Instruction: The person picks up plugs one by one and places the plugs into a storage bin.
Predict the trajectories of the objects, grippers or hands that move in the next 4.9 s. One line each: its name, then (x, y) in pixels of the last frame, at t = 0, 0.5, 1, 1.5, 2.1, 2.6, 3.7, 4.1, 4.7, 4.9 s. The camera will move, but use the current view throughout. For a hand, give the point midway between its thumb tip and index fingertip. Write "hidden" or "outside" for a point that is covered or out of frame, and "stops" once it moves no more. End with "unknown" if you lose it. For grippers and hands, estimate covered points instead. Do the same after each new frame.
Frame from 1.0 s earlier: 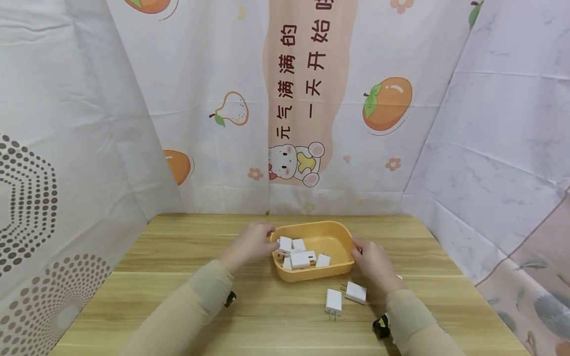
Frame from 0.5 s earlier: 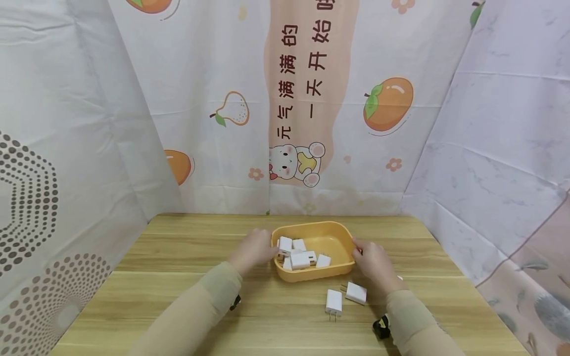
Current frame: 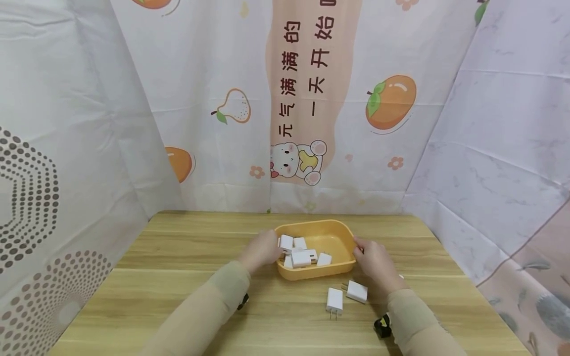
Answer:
right hand: (361, 243) (359, 242) (385, 238) (402, 245) (398, 251) (388, 257) (364, 281) (357, 293) (364, 299) (364, 299)

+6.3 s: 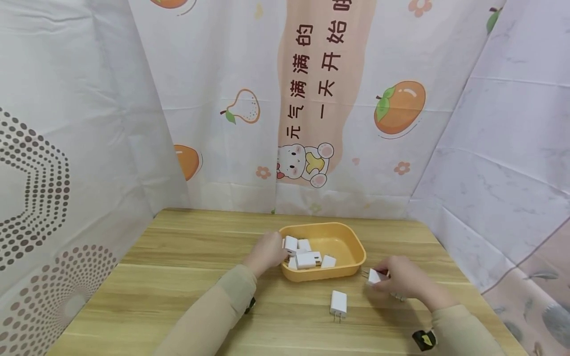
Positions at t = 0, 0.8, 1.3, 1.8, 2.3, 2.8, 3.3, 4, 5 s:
white charger plug: (375, 277) (393, 256) (388, 256) (367, 246) (352, 244) (341, 245) (338, 247) (334, 254) (341, 251)
right hand: (379, 286) (396, 265) (392, 264) (370, 253) (355, 251) (346, 253) stops

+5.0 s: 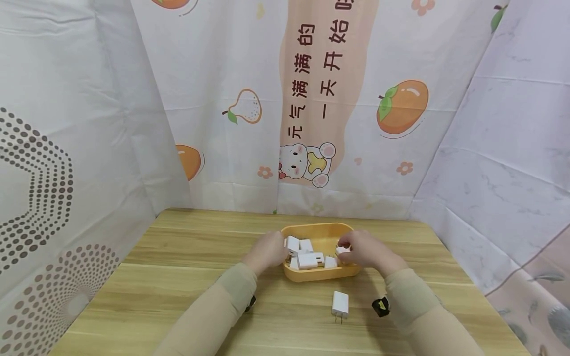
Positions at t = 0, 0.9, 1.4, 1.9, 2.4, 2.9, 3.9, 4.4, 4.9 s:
right hand: (345, 255) (361, 262) (372, 266) (370, 272) (361, 283) (355, 293) (348, 304) (346, 305) (343, 306)

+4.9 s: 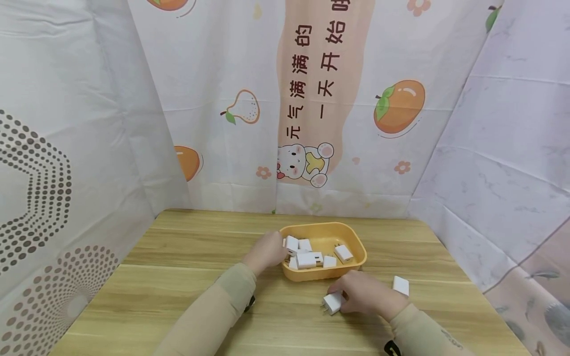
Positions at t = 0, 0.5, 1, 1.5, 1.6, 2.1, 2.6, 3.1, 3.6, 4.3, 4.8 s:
white charger plug: (333, 303) (333, 301) (333, 302) (334, 302) (335, 302) (339, 290) (350, 276) (356, 271) (355, 268) (345, 250) (338, 244)
right hand: (342, 305) (341, 305) (341, 305) (341, 307) (342, 306) (346, 297) (355, 280) (362, 276) (361, 273) (351, 256) (344, 250)

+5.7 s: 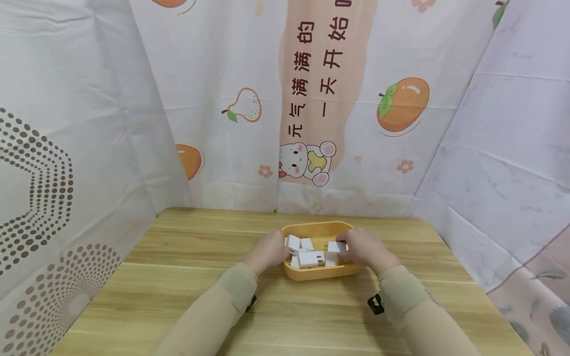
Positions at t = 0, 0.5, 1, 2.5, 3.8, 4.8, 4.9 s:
right hand: (346, 256) (342, 248) (342, 250) (376, 239) (403, 258) (405, 280) (405, 280)

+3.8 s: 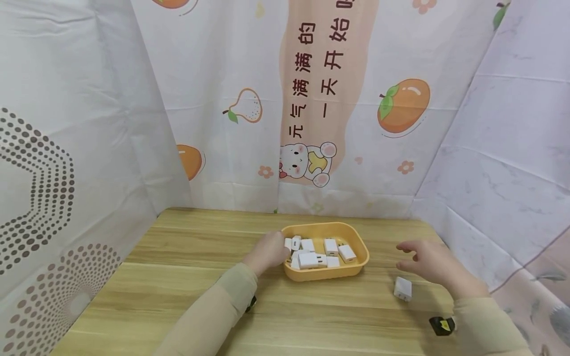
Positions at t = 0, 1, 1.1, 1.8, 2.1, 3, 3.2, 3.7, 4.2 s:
white charger plug: (403, 289) (403, 289) (403, 289) (402, 289) (402, 288) (402, 288) (401, 285) (405, 268) (401, 263)
right hand: (404, 259) (405, 281) (405, 281) (408, 288) (406, 288) (405, 288) (404, 284) (405, 271) (402, 266)

